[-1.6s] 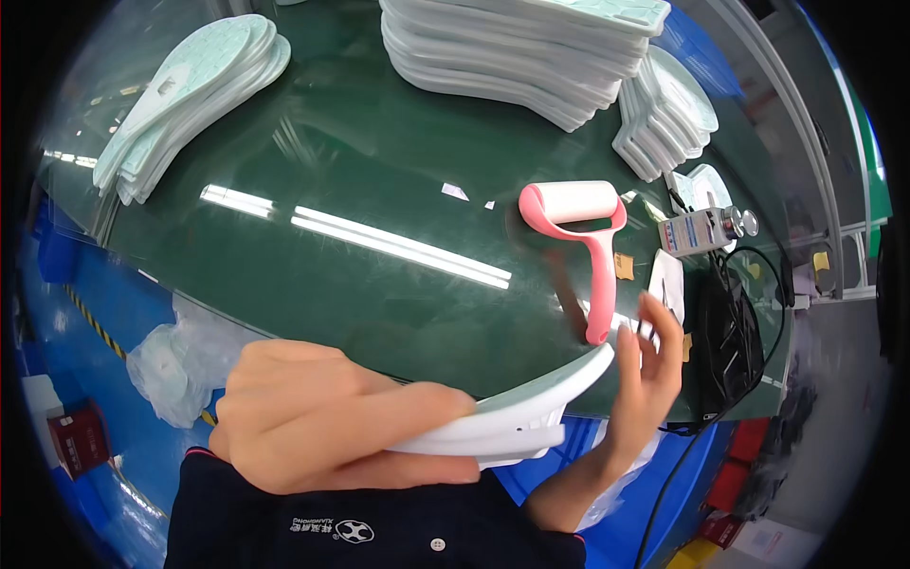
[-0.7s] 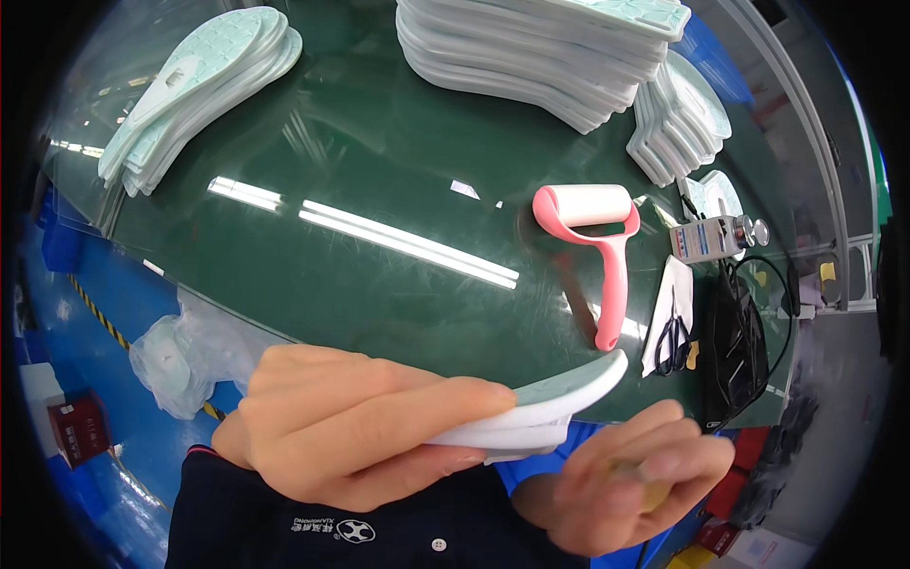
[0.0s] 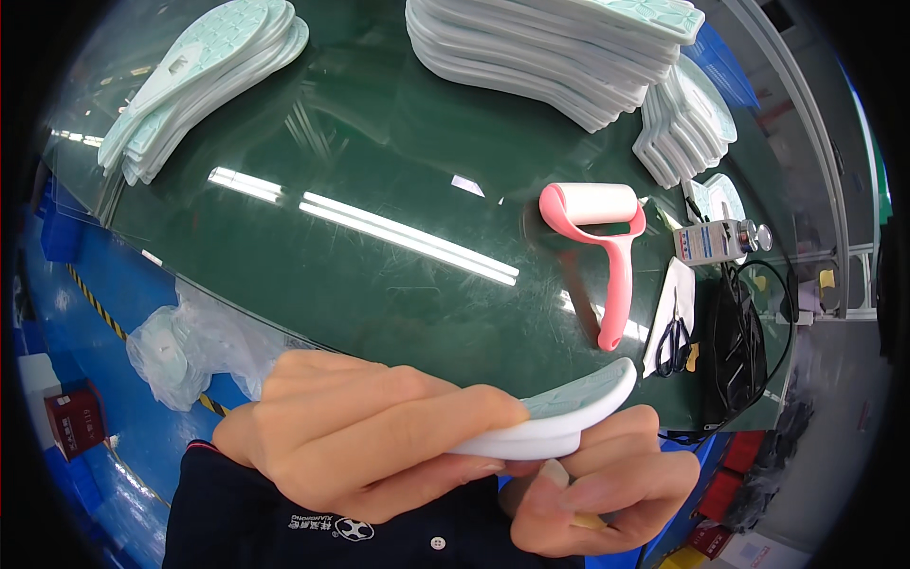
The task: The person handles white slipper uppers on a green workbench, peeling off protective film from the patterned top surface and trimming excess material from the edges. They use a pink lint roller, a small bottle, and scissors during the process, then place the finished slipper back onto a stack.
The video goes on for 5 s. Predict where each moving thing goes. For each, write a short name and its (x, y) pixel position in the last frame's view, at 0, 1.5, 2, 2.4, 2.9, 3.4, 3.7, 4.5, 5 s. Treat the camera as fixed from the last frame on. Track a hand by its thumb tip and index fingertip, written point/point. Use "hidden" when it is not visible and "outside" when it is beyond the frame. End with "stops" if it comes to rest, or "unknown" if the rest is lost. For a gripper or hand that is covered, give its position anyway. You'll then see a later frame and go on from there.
white plastic part with mint floral pattern: (533, 424) (543, 417) (531, 408) (531, 416) (526, 421) (509, 413) (512, 408) (506, 408) (493, 371)
small tan eraser pad: (586, 521) (630, 484) (601, 490) (692, 408) (647, 279) stops
left hand: (488, 455)/(487, 403) (503, 446)/(507, 403) (497, 441)/(495, 396) (487, 448)/(489, 399) (481, 449)/(478, 400) (467, 450)/(450, 388) (457, 458)/(451, 449) (458, 444)/(459, 434) (431, 415)/(474, 392)
right hand: (548, 454)/(607, 480) (535, 444)/(606, 460) (511, 453)/(578, 462) (677, 371)/(693, 372) (644, 297)/(671, 263) (575, 445)/(592, 413) (551, 441)/(573, 404) (539, 453)/(561, 386) (646, 284)/(660, 280)

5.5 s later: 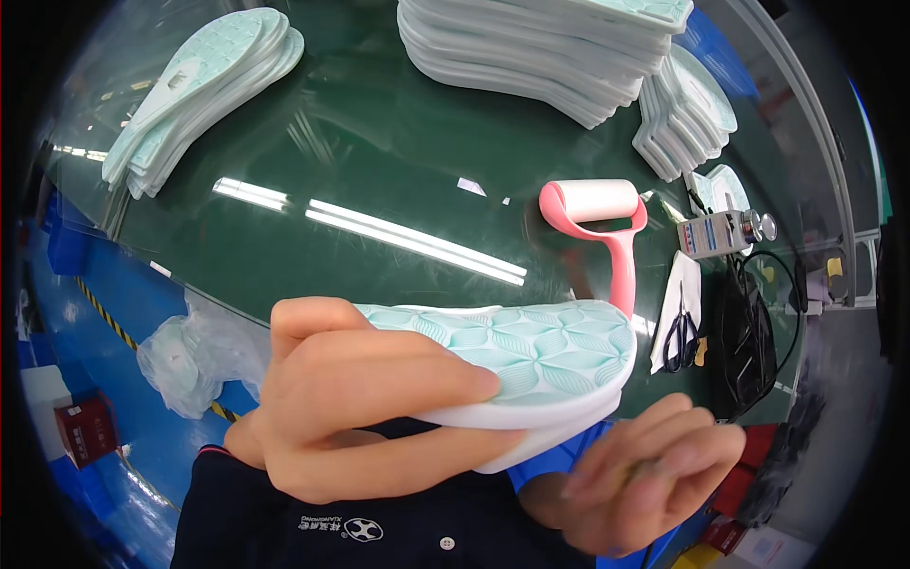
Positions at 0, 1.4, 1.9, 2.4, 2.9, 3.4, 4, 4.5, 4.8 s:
white plastic part with mint floral pattern: (498, 363) (500, 398) (489, 406) (494, 394) (529, 318) (541, 379) (524, 358) (535, 349) (582, 339)
small tan eraser pad: (643, 471) hidden (703, 384) (642, 277) stops
left hand: (459, 426)/(490, 424) (462, 449)/(463, 433) (436, 449)/(426, 441) (433, 446)/(431, 444) (465, 483)/(363, 196) (469, 426)/(468, 400) (457, 434)/(438, 316) (464, 361)/(436, 345) (433, 384)/(400, 333)
right hand: (655, 465)/(674, 451) (549, 456)/(602, 482) (691, 352)/(703, 360) (670, 314)/(689, 269) (643, 410)/(713, 342) (584, 353)/(640, 285) (572, 374)/(668, 303) (632, 426)/(703, 298) (601, 410)/(667, 306)

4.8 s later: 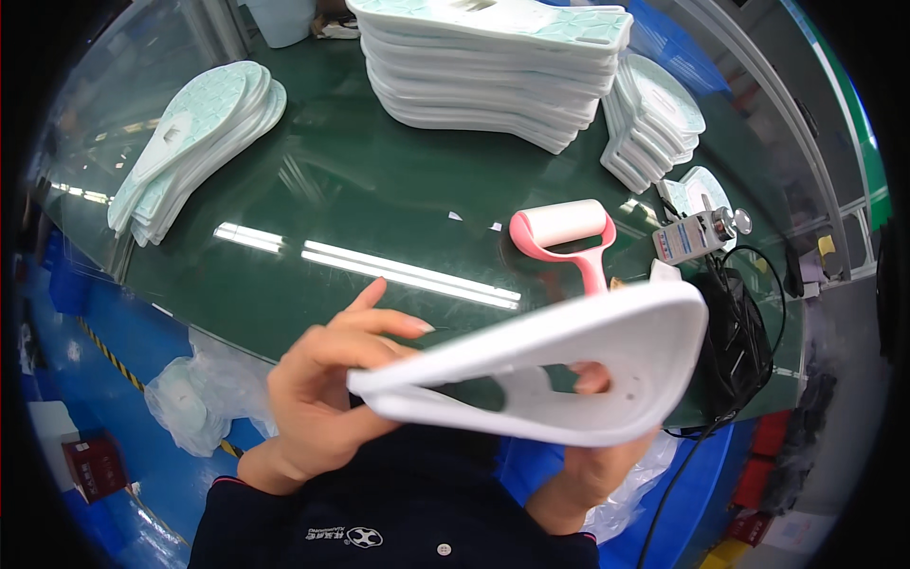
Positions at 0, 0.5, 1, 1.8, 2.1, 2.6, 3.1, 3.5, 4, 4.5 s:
white plastic part with mint floral pattern: (547, 356) (539, 350) (492, 396) (522, 337) (514, 345) (454, 344) (484, 353) (492, 372) (497, 385) (499, 383)
small tan eraser pad: (617, 283) (617, 283) (617, 283) (617, 283) (617, 283) (616, 293) (645, 286) (632, 330) (552, 496) (554, 501)
left hand: (416, 403)/(384, 359) (426, 402)/(405, 361) (431, 364)/(413, 340) (444, 407)/(376, 285) (491, 414)/(482, 362) (433, 370)/(426, 339) (424, 422)/(430, 404) (432, 449)/(447, 418) (444, 458)/(458, 432) (448, 450)/(463, 438)
right hand: (572, 419)/(637, 318) (579, 440)/(658, 324) (512, 466)/(584, 371) (516, 468)/(586, 357) (477, 416)/(548, 312) (620, 297)/(636, 287) (660, 294)/(671, 280) (645, 425)/(652, 393) (496, 486)/(556, 457) (477, 461)/(530, 455)

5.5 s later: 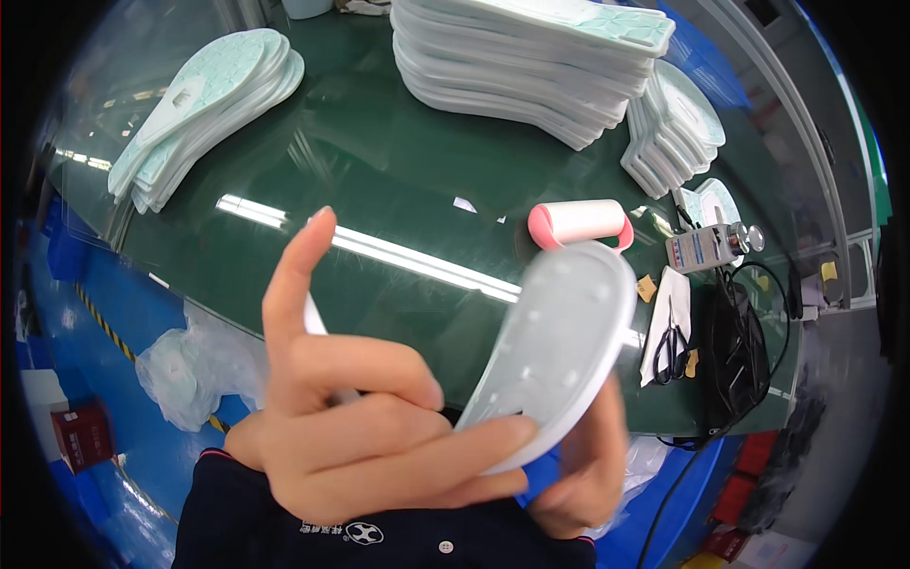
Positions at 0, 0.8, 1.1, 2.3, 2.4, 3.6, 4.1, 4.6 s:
white plastic part with mint floral pattern: (547, 363) (528, 358) (496, 356) (468, 379) (469, 379) outside outside outside
left hand: (506, 478)/(496, 424) (428, 362)/(429, 319) (423, 339)/(410, 329) (468, 427)/(411, 392) (468, 427)/(411, 392) outside outside (226, 57)/(223, 46)
right hand: (520, 477)/(580, 328) (572, 409)/(627, 320) (551, 404)/(615, 316) (503, 398)/(551, 305) (502, 398)/(549, 306) (661, 47)/(706, 30) outside (623, 137)/(634, 82)

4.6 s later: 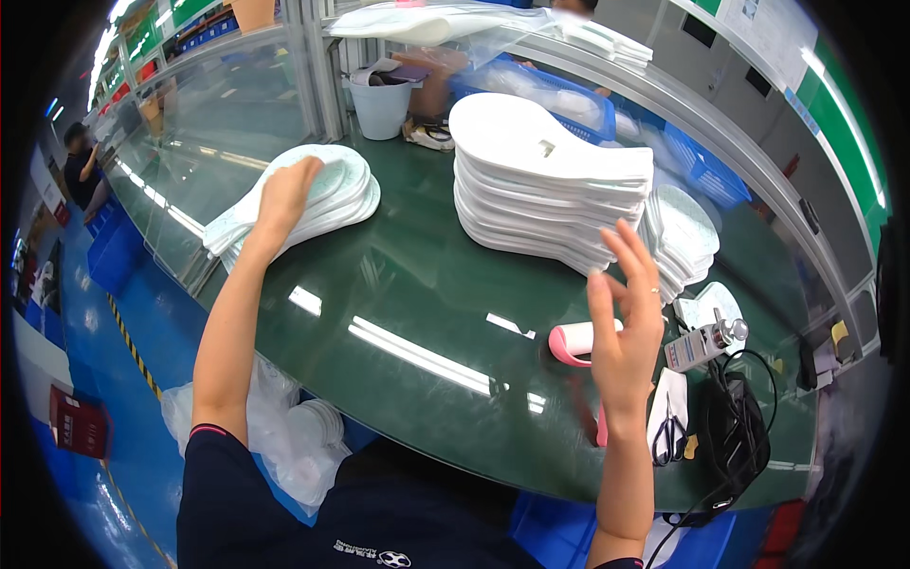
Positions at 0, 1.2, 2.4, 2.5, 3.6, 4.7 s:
white plastic part with mint floral pattern: (270, 196) (571, 383) (559, 400) (558, 400) (537, 403) (561, 450)
left hand: (321, 171)/(316, 158) (467, 425)/(479, 347) (433, 413)/(448, 372) (430, 412)/(444, 372) (406, 407)/(405, 364) (549, 434)/(568, 412)
right hand: (601, 279)/(610, 239) (609, 472)/(668, 439) (581, 489)/(597, 428) (578, 489)/(594, 429) (561, 492)/(580, 429) (564, 500)/(549, 458)

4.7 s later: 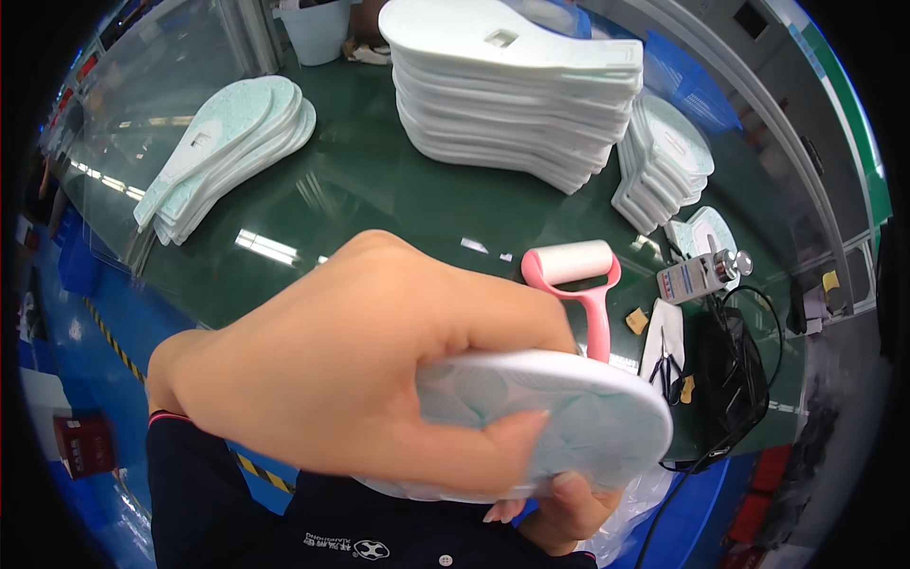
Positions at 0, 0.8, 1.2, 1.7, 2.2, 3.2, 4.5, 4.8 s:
white plastic part with mint floral pattern: (540, 424) (521, 299) (525, 280) (520, 275) (526, 286) (519, 289) (521, 290) (518, 254)
left hand: (517, 428)/(545, 394) (542, 234)/(551, 217) (497, 294)/(536, 259) (523, 299)/(530, 270) (533, 312)/(543, 285) (528, 322)/(538, 288) (530, 318)/(539, 285) (533, 262)/(550, 138)
right hand: (547, 482)/(526, 429) (564, 210)/(567, 192) (603, 267)/(626, 191) (605, 266)/(633, 186) (605, 263)/(637, 172) (602, 264)/(647, 154) (583, 256)/(641, 151) (636, 218)/(651, 159)

